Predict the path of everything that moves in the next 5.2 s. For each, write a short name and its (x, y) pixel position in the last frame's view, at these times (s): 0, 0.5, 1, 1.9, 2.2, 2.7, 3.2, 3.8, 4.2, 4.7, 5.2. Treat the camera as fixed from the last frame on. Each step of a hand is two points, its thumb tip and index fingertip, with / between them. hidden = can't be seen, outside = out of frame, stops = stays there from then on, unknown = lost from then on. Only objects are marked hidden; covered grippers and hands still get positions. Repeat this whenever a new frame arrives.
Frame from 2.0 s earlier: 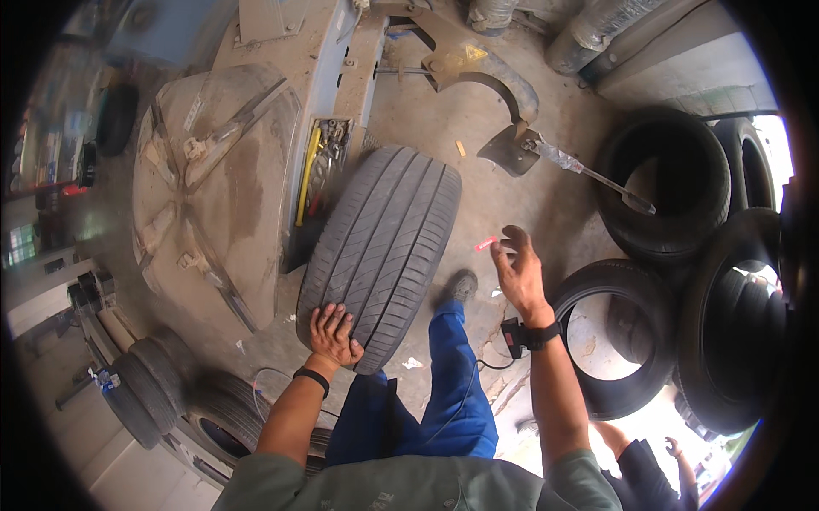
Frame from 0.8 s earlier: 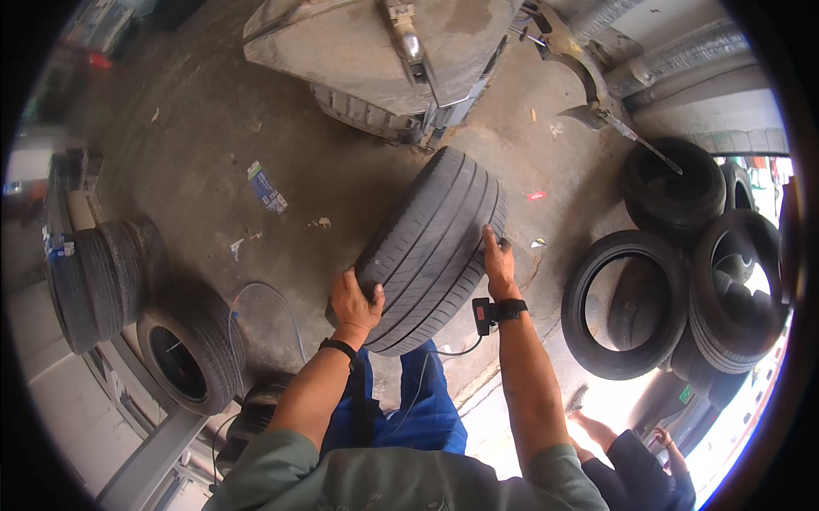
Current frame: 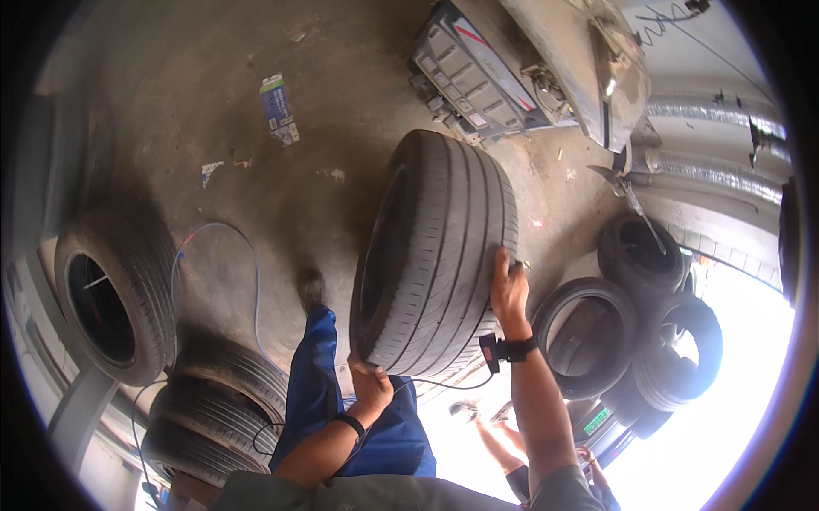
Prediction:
black tire on alloy wheel: (433, 253) (432, 283) (440, 297) (486, 296) (507, 287) (529, 280) (546, 259) (551, 244) (573, 217) (598, 200) (591, 195)
left hand: (388, 367)/(363, 344) (416, 272)/(415, 229) (457, 232)/(456, 210) (461, 303)/(435, 283) (482, 292)/(445, 254) (497, 308)/(470, 257) (565, 296)/(546, 249) (555, 285)/(525, 252) (591, 255)/(568, 236) (601, 212)/(585, 196) (628, 213)/(608, 190)
right hand: (504, 249)/(511, 265) (442, 279)/(473, 252) (432, 349)/(400, 341) (438, 364)/(442, 358) (521, 319)/(508, 321) (530, 311)/(524, 313) (601, 279)/(579, 287) (612, 268)/(592, 277) (622, 219)/(610, 234) (622, 222)/(614, 229) (636, 219)/(624, 224)

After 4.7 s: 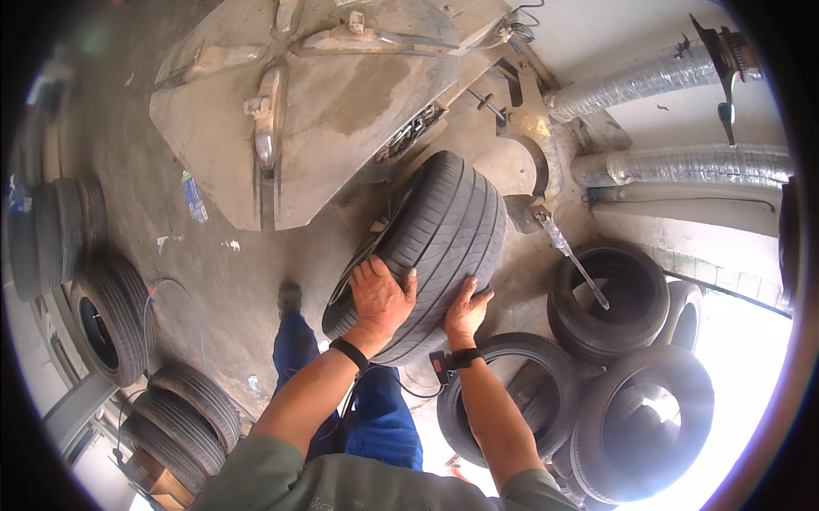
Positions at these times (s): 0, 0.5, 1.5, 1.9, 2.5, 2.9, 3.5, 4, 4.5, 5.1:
black tire on alloy wheel: (422, 253) (429, 245) (430, 257) (427, 255) (437, 232) (447, 233) (463, 238) (454, 237) (446, 235) (442, 229)
bead breaker arm with blade and handle: (537, 211) (537, 211) (537, 211) (537, 211) (537, 211) (537, 211) (543, 218) (546, 216) (558, 218) (569, 214)
left hand: (414, 271)/(376, 256) (458, 268)/(422, 241) (365, 280)/(366, 286) (351, 278)/(351, 284) (436, 249)/(447, 218) (444, 246)/(463, 218) (448, 245)/(469, 216) unknown
right hand: (475, 275)/(487, 281) (523, 264)/(520, 269) (501, 272)/(507, 279) (492, 275)/(490, 286) (474, 252)/(474, 268) (530, 290)/(521, 293) (609, 272)/(594, 266) (616, 225)/(597, 223) (610, 228)/(591, 228) (610, 230)/(593, 229)

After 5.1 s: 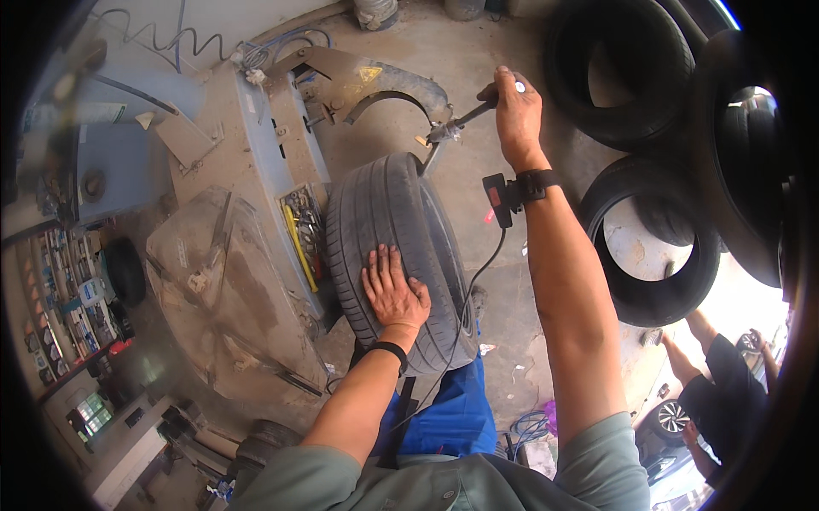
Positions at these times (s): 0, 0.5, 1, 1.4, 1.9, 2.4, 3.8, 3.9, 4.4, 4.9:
bead breaker arm with blade and handle: (440, 133) (424, 136) (447, 134) (451, 137) (457, 164) (457, 164) (432, 152) (435, 149) (440, 148) (460, 140)
right hand: (500, 68)/(489, 87) (505, 67)/(494, 86) (497, 68)/(486, 86) (482, 76)/(472, 96) (508, 201)/(503, 200) (481, 334)/(474, 340) (412, 167)/(424, 174) (414, 166)/(426, 173) (430, 147)/(438, 155) (466, 108)/(467, 115)

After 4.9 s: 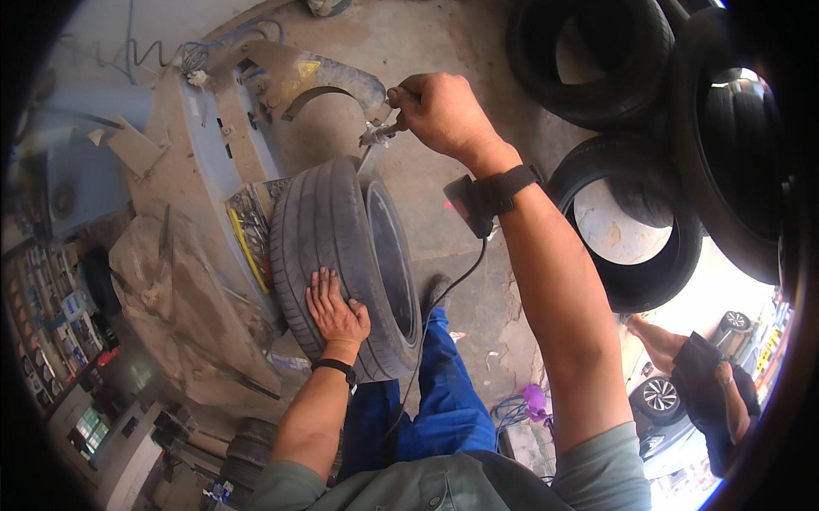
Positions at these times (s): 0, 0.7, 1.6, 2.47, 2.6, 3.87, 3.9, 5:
bead breaker arm with blade and handle: (375, 135) (374, 134) (415, 121) (425, 76) (422, 82) (430, 76) (439, 71) (405, 106)
right hand: (397, 93)/(402, 100) (427, 65)/(429, 77) (542, 130)/(542, 140) (565, 57)/(568, 69) (565, 64)/(570, 78) (548, 60)/(553, 79) (555, 60)/(560, 79) (540, 107)/(524, 126)

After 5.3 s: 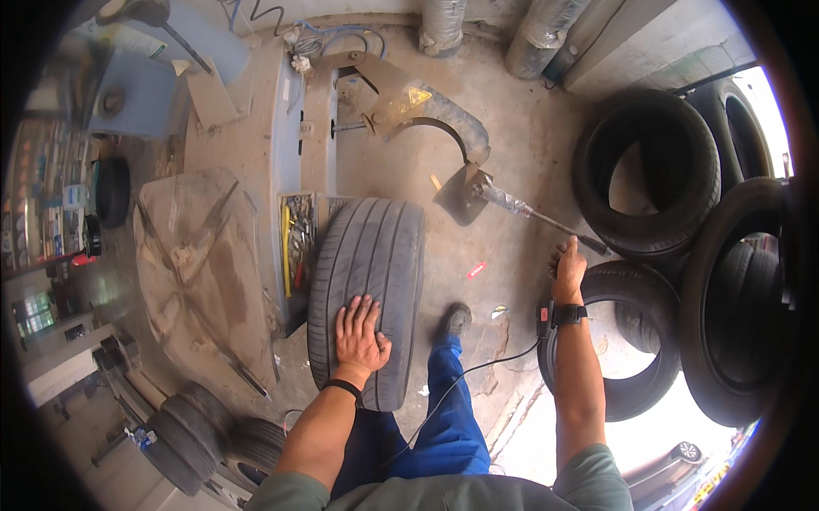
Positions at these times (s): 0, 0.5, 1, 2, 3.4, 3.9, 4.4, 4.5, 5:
black tire on alloy wheel: (366, 299) (365, 303) (387, 302) (417, 296) (395, 296) (383, 304) (380, 307) stops
bead breaker arm with blade and handle: (479, 185) (466, 189) (466, 189) (466, 189) (467, 188) (463, 190) (455, 194) stops
left hand: (379, 334)/(375, 302) (380, 329)/(374, 297) (325, 369)/(339, 366) (335, 343)/(350, 346) (384, 301)/(389, 267) (374, 304)/(380, 271) (366, 307)/(372, 276) (367, 306)/(373, 275) unknown
right hand: (572, 237)/(552, 248) (410, 371)/(407, 369) (426, 373)/(420, 366) (431, 387)/(431, 372) (568, 176)/(552, 179) (552, 164)/(537, 171) (539, 163)/(524, 167) (539, 161)/(523, 166) (533, 159)/(516, 162)

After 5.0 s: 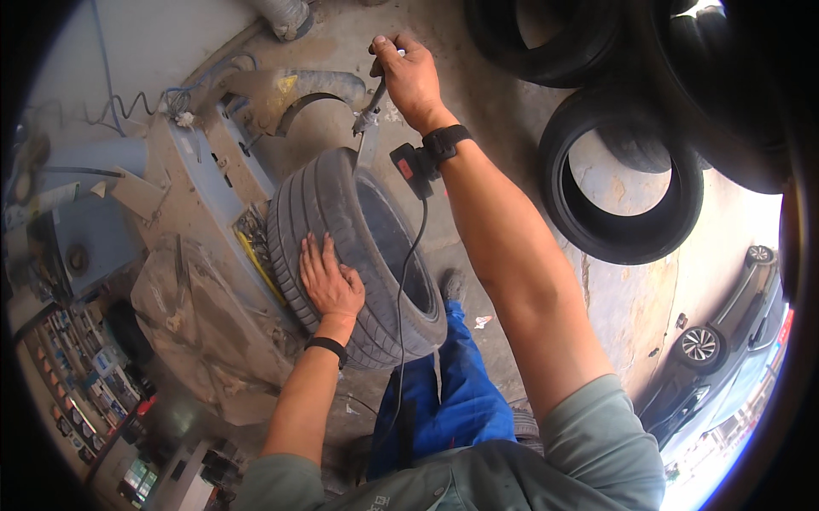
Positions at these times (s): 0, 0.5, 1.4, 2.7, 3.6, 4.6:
bead breaker arm with blade and handle: (366, 120) (366, 119) (379, 119) (363, 122) (362, 130) (358, 147)
right hand: (379, 38)/(374, 53) (372, 47)/(374, 59) (403, 43)/(396, 65) (387, 46)/(382, 68) (390, 90)/(403, 89) (476, 330)/(467, 334)

